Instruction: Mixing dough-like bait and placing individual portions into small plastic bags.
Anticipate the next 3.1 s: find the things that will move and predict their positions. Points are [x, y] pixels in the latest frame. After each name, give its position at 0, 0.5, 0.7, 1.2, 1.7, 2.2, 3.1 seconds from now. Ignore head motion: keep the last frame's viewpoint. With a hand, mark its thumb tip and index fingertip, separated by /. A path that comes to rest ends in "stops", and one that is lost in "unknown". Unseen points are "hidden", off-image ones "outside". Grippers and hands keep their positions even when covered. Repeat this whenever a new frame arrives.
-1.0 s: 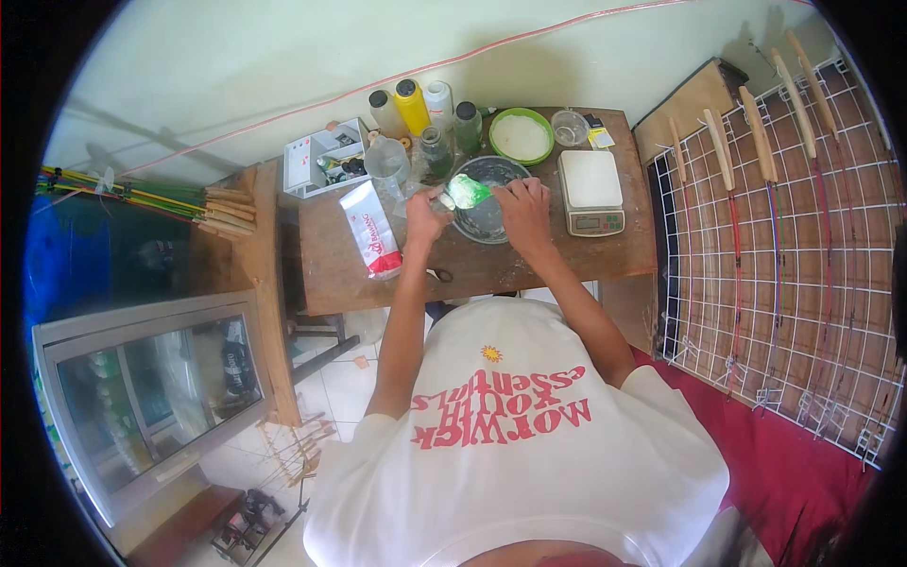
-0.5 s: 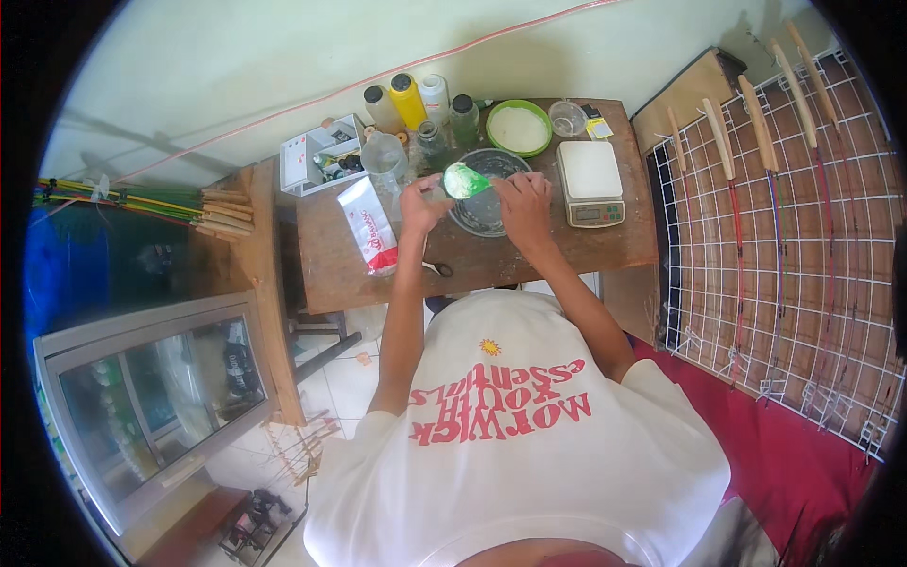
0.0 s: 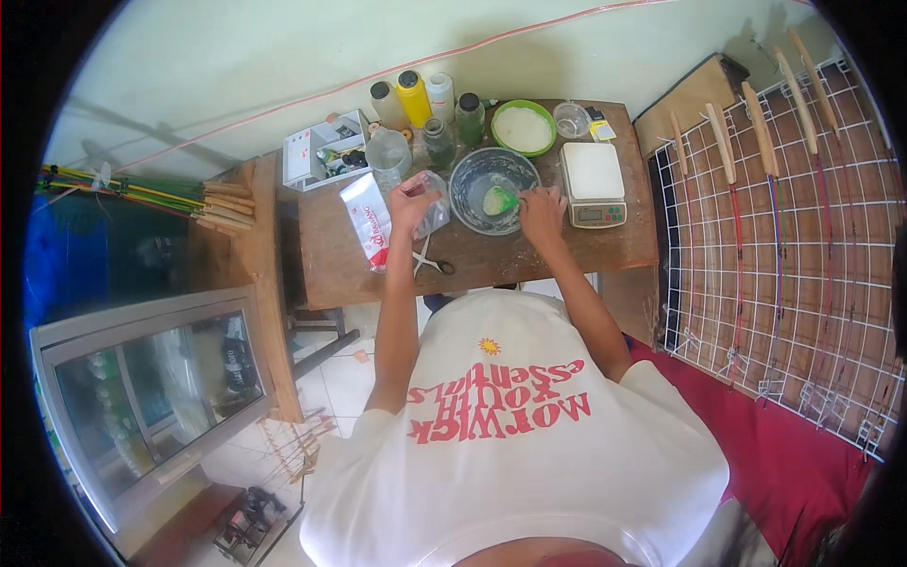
green plastic spoon: [509, 200] [462, 213] stops
clear plastic bag with dough portion: [431, 204] [418, 193] [433, 164] [444, 139] [456, 132] [451, 139] [430, 156]
left hand: [440, 194]/[429, 176] [423, 186]/[408, 172] [416, 190]/[377, 155] [430, 193]/[430, 174] [424, 177]/[435, 169] [420, 174]/[422, 164] [417, 162]/[425, 164]
right hand: [522, 203]/[522, 196] [431, 203]/[439, 192] [435, 172]/[434, 174] [465, 110]/[437, 119] [474, 110]/[448, 118] [429, 171]/[431, 149] [443, 155]/[438, 158]

